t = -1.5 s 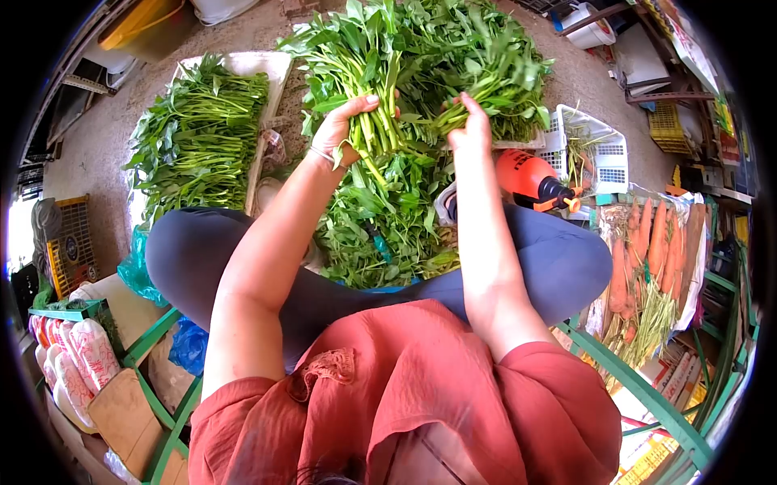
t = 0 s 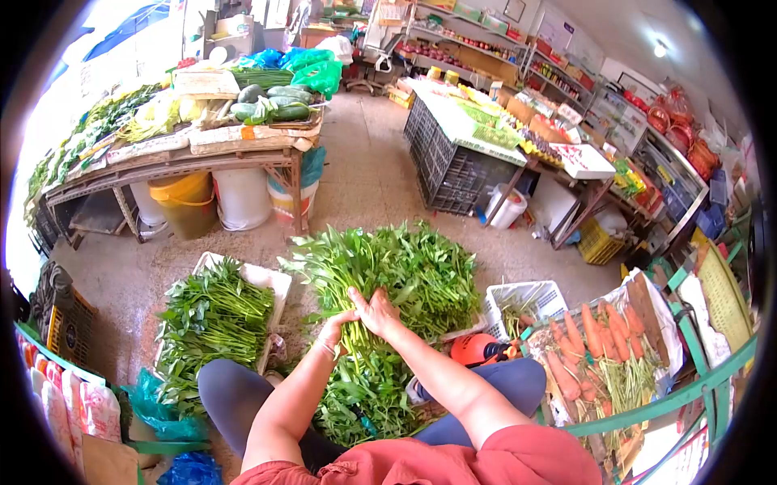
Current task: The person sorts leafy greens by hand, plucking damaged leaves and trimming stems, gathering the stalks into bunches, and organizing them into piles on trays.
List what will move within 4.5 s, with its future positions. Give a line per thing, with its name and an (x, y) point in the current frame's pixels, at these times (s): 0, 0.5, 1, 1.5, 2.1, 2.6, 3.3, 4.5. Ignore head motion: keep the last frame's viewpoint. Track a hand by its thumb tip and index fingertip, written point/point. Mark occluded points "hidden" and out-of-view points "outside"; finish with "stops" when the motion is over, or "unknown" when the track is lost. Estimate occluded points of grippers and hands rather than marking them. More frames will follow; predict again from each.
large bunch of leafy green stalks: (352, 285) (309, 282) (295, 286) (323, 283) (335, 295) (324, 315) (281, 296) (266, 301)
small teal-handled knife: (367, 424) (367, 424) (367, 424) (367, 424) (367, 424) (367, 424) (368, 412) (311, 345)
left hand: (354, 311)/(365, 312) (329, 311)/(337, 309) (318, 308)/(327, 307) (342, 313)/(348, 312) (356, 333)/(353, 317) (337, 317)/(345, 316) (292, 289)/(302, 282) (281, 293)/(284, 288)
right hand: (351, 294)/(376, 291) (326, 283)/(361, 273) (315, 282)/(343, 274) (364, 279)/(361, 281) (346, 296)/(362, 282) (331, 272)/(316, 287) (367, 419)/(376, 422) (310, 354)/(319, 352)

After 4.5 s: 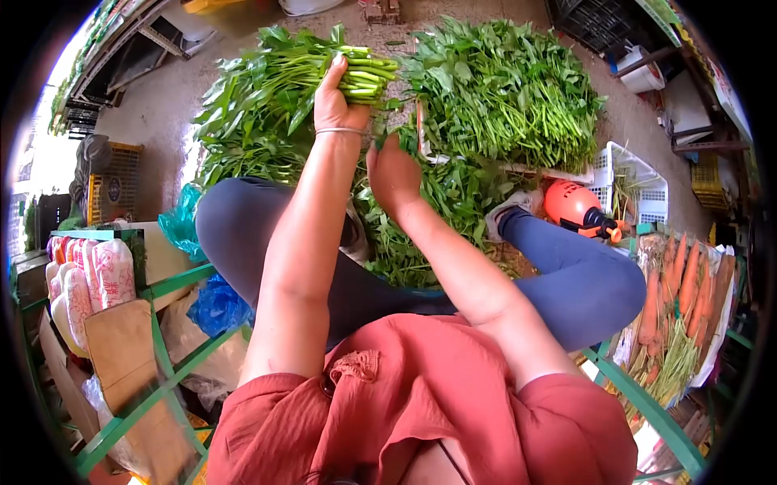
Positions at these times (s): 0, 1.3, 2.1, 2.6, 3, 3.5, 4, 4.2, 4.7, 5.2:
large bunch of leafy green stalks: (313, 73) (322, 52) (389, 53) (303, 0) (306, 18) (301, 46) (297, 53) (299, 56) (302, 63) (309, 61)
small teal-handled knife: (379, 137) (403, 166) (417, 217) stops
left hand: (338, 60)/(344, 54) (346, 61)/(366, 45) (434, 109)/(433, 83) (333, 35)/(332, 11) (331, 27)/(335, 27) (322, 48)/(313, 65) (317, 45)/(298, 56) (318, 41)/(301, 45) (320, 43)/(296, 49) (310, 56)/(307, 46)
right hand: (374, 149)/(387, 147) (395, 174)/(409, 185) (434, 76)/(414, 89) (313, 20)/(319, 11) (323, 28)/(325, 20) (321, 60)/(338, 51) (321, 75)/(316, 57) (321, 72)/(321, 58) (322, 70)/(325, 57) (322, 72)/(333, 50)

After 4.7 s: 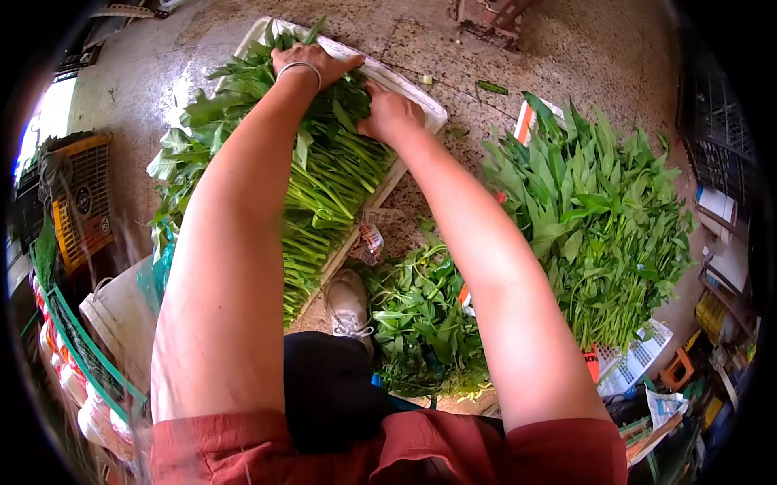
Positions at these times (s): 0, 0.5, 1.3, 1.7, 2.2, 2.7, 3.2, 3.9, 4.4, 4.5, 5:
large bunch of leafy green stalks: (322, 97) (336, 94) (346, 82) stops
small bunch of leafy green stalks: hidden hidden hidden (647, 331) (660, 337) (601, 386) (574, 411) (555, 407) (520, 396) (500, 364) (492, 361)
left hand: (364, 63)/(317, 52) (340, 76)/(339, 48) (459, 402)/(502, 352) outside (475, 418)/(494, 394) (520, 380)/(528, 362) (547, 415)/(539, 416) (537, 439)/(549, 414) (522, 412)/(520, 398) (507, 386)/(502, 376) (496, 382)/(497, 379)
right hand: (357, 129)/(367, 88) (357, 132)/(386, 85) (494, 355)/(492, 334) (629, 347)/(636, 343) (644, 364)/(633, 360) (576, 405)/(564, 405) (537, 441)/(522, 440) (525, 443)/(533, 409) (506, 424)/(504, 422) (447, 417)/(449, 413) (586, 362)/(592, 351)

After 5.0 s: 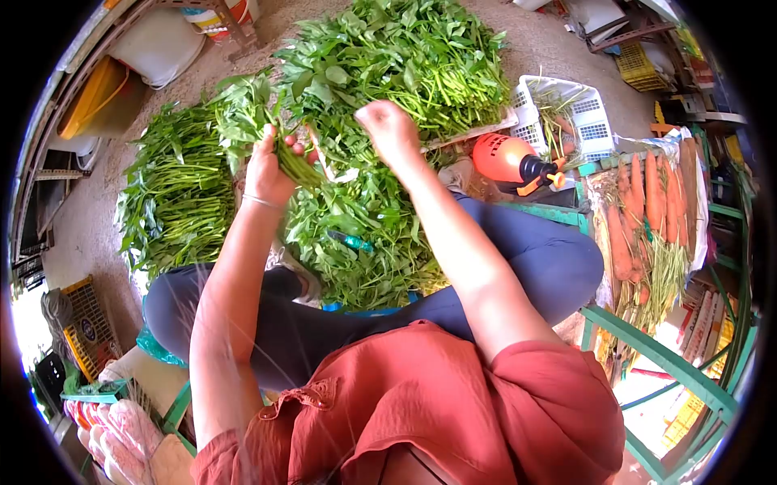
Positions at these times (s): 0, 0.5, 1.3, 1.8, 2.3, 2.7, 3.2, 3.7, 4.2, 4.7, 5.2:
small bunch of leafy green stalks: (265, 131) (271, 140) (277, 131) (264, 142) (284, 140) (291, 131) (278, 146) (278, 143) (286, 138) (306, 128) (325, 124)
loose clump of leafy greens: hidden hidden hidden hidden (481, 55) (481, 55) outside (433, 60) (441, 57) stops
few leafy green stalks: hidden hidden hidden hidden hidden hidden hidden hidden (425, 44) (380, 81) (339, 108)
left hand: (262, 130)/(275, 135) (293, 130)/(292, 145) (303, 142)/(308, 142) (285, 133)/(287, 140) (303, 140)/(306, 145) (307, 134)/(311, 144) (297, 142)/(300, 147) (302, 142)/(305, 146) (305, 133)/(310, 135) (332, 122)/(342, 126) (340, 130)/(352, 129)
right hand: (391, 96)/(407, 95) (444, 103)/(447, 107) (338, 206)/(342, 205) (466, 82)/(470, 81) (466, 79)/(500, 62) (481, 74)/(499, 73) (491, 24)/(490, 25) (434, 75)/(453, 90) (430, 72)/(443, 74) (377, 136)/(385, 122) (410, 126)/(388, 142)

